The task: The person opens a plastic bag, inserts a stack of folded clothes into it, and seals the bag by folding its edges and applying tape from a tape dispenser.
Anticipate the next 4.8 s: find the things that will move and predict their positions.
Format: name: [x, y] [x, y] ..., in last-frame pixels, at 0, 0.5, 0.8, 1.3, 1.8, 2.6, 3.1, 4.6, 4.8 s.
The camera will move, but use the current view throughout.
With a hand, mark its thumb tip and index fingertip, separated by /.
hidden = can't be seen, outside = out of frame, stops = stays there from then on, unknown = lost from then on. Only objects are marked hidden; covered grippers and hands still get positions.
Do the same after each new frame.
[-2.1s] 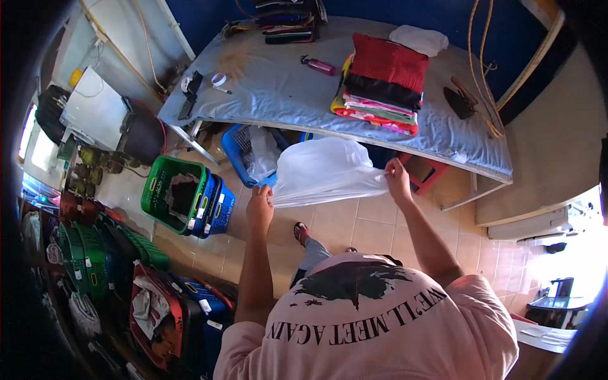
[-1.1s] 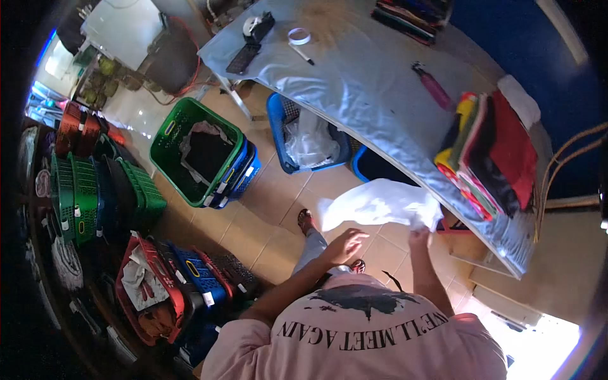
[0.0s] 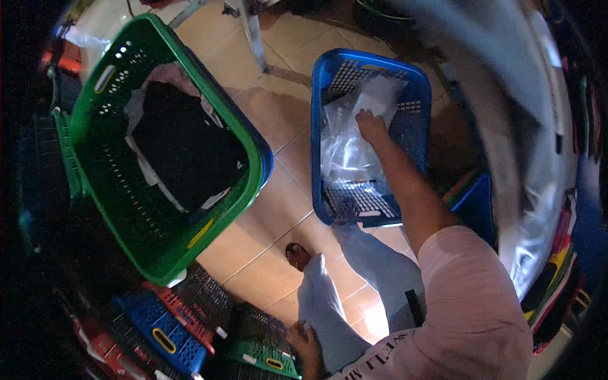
white plastic bag: [433, 248] [436, 240] [438, 236] stops
white plastic bag: [369, 119] [392, 131] [370, 173] [405, 328] [409, 370] [437, 278] hidden outside outside
left hand: [312, 329]/[304, 325] [311, 322]/[302, 315] [348, 319]/[336, 308] outside outside [465, 343]/[455, 353] unknown
right hand: [363, 127]/[359, 117] [373, 143]/[375, 142] [402, 200]/[404, 193] [430, 278]/[426, 277] [439, 302]/[436, 302] [462, 229]/[443, 237] [500, 312]/[494, 298] outside outside

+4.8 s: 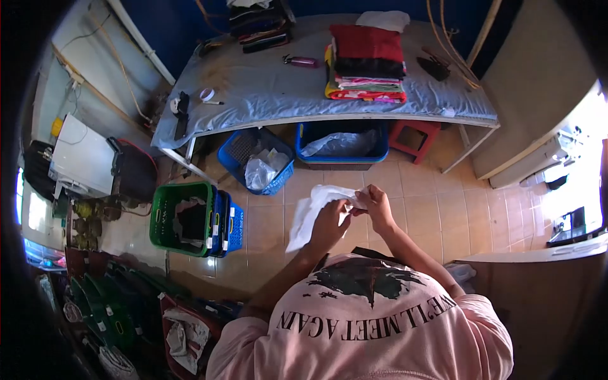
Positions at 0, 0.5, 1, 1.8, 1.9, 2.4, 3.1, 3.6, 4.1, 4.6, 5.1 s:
white plastic bag: [315, 211] [385, 195] [390, 222] [389, 206] [390, 208] [392, 191] [363, 125] [362, 114] [358, 111] [364, 117] [363, 116]
left hand: [352, 222]/[347, 203] [384, 205]/[386, 201] [392, 201]/[388, 200] [379, 167]/[371, 168] [389, 170]/[378, 169] [323, 178]/[324, 176] [318, 108]/[317, 103] [320, 97]/[318, 99] stops
right hand: [360, 193]/[360, 195] [416, 187]/[418, 194] [399, 197]/[399, 200] [413, 196]/[427, 168] [408, 198]/[420, 169] [438, 170]/[438, 161] [406, 118]/[410, 111] [409, 108]/[406, 108] [398, 110]/[401, 111] [401, 111]/[405, 111] [406, 100]/[409, 100]

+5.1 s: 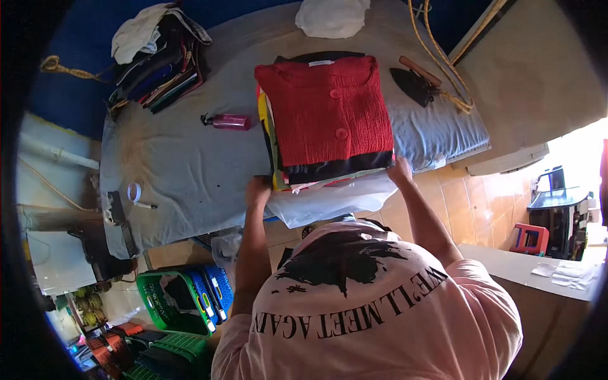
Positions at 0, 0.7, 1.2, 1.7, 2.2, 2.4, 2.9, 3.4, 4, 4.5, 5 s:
white plastic bag: [331, 201] [348, 193] [348, 188] [346, 190] [346, 188] [347, 186] [344, 186] [339, 180] [345, 179] [345, 174] [343, 168]
left hand: [269, 180]/[269, 181] [278, 135]/[276, 134] [267, 172]/[272, 161] [294, 183]/[286, 174] [294, 176]/[293, 172] [297, 173]/[298, 170] [299, 171]/[302, 160] [299, 163]/[305, 155] [328, 162]/[336, 150] [332, 151]/[335, 142] [307, 144]/[302, 141]
right hand: [386, 166]/[389, 162] [372, 129]/[376, 122] [388, 155]/[382, 152] [390, 160]/[390, 151] [394, 156]/[400, 150] [394, 153]/[400, 150] [389, 151]/[389, 148] [386, 143]/[387, 142] [379, 145]/[383, 140] [374, 134]/[379, 126] [365, 129]/[374, 122]

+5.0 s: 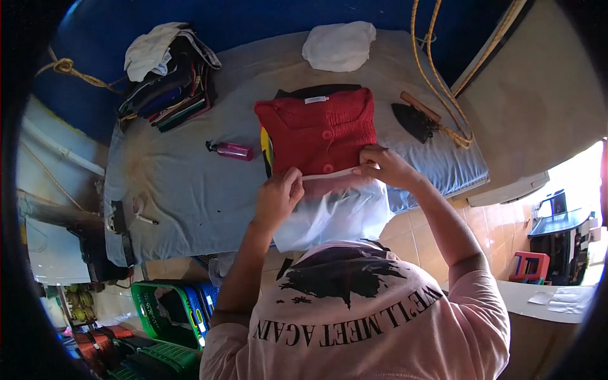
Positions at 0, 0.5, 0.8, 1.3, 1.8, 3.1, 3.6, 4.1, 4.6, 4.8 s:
white plastic bag: [334, 209] [330, 209] [332, 212] [333, 202] [338, 196] [330, 189] [377, 157] [320, 81] [330, 88] [324, 96]
folded clothes stack with red top: [317, 138] [317, 138] [317, 138] [317, 138] [317, 138] [316, 138] [323, 141] [305, 133] [324, 149] [327, 154]
left hand: [301, 184]/[298, 181] [297, 179]/[287, 181] [302, 182]/[296, 179] [320, 167]/[317, 159] [299, 168]/[299, 163] [268, 109]/[272, 105] [273, 170]/[265, 157] [294, 209]/[303, 216] [279, 164]/[277, 158] [285, 188]/[279, 179]
right hand: [357, 172]/[367, 165] [355, 171]/[367, 167] [360, 175]/[366, 169] [355, 161]/[356, 153] [370, 159]/[373, 150] [373, 155]/[374, 152] [355, 98]/[350, 97] [273, 115]/[262, 112] [367, 161]/[359, 163] [368, 162]/[365, 163]

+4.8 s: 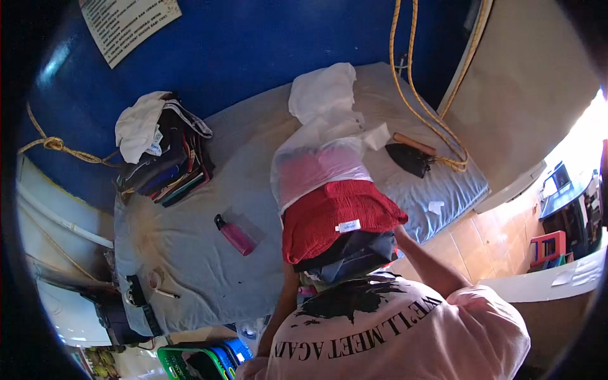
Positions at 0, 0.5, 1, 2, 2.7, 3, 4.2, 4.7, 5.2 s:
white plastic bag: [321, 157] [319, 157] [320, 161] [320, 153] [320, 165] [319, 168] [317, 174] [324, 187] [325, 193]
left hand: [300, 253]/[293, 244] [283, 208]/[278, 206] [283, 224]/[277, 217] [285, 196]/[282, 194] [293, 226]/[289, 223] [287, 221]/[280, 215] [277, 244]/[280, 250] [298, 254]/[289, 255] [291, 249]/[284, 245]
right hand: [374, 214]/[371, 214] [366, 180]/[368, 177] [372, 182]/[372, 176] [357, 175]/[362, 175] [372, 199]/[373, 191] [370, 195]/[373, 188] [392, 200]/[389, 202] [385, 216]/[389, 216] [388, 221]/[386, 210]

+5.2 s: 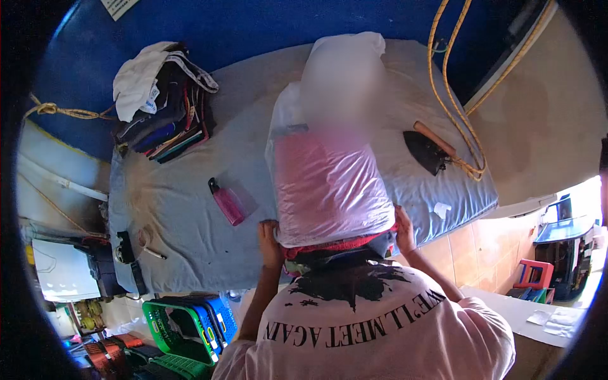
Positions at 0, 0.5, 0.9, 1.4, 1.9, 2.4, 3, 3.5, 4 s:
white plastic bag: [329, 177] [330, 178] [329, 173] [328, 183] [330, 183] [329, 186] [329, 195] stops
left hand: [282, 231]/[276, 226] [284, 217]/[277, 208] [286, 230]/[284, 224] [287, 248]/[284, 241] [293, 262]/[288, 252] [276, 243]/[276, 242] [283, 280]/[278, 272] [280, 254]/[277, 241] [291, 274]/[293, 266]
right hand: [391, 220]/[391, 207] [383, 199]/[385, 193] [379, 201]/[367, 205] [388, 223]/[382, 219] [387, 228]/[381, 224] [400, 225]/[399, 223] [400, 248]/[403, 238] [387, 229]/[380, 228] [394, 240]/[388, 238]

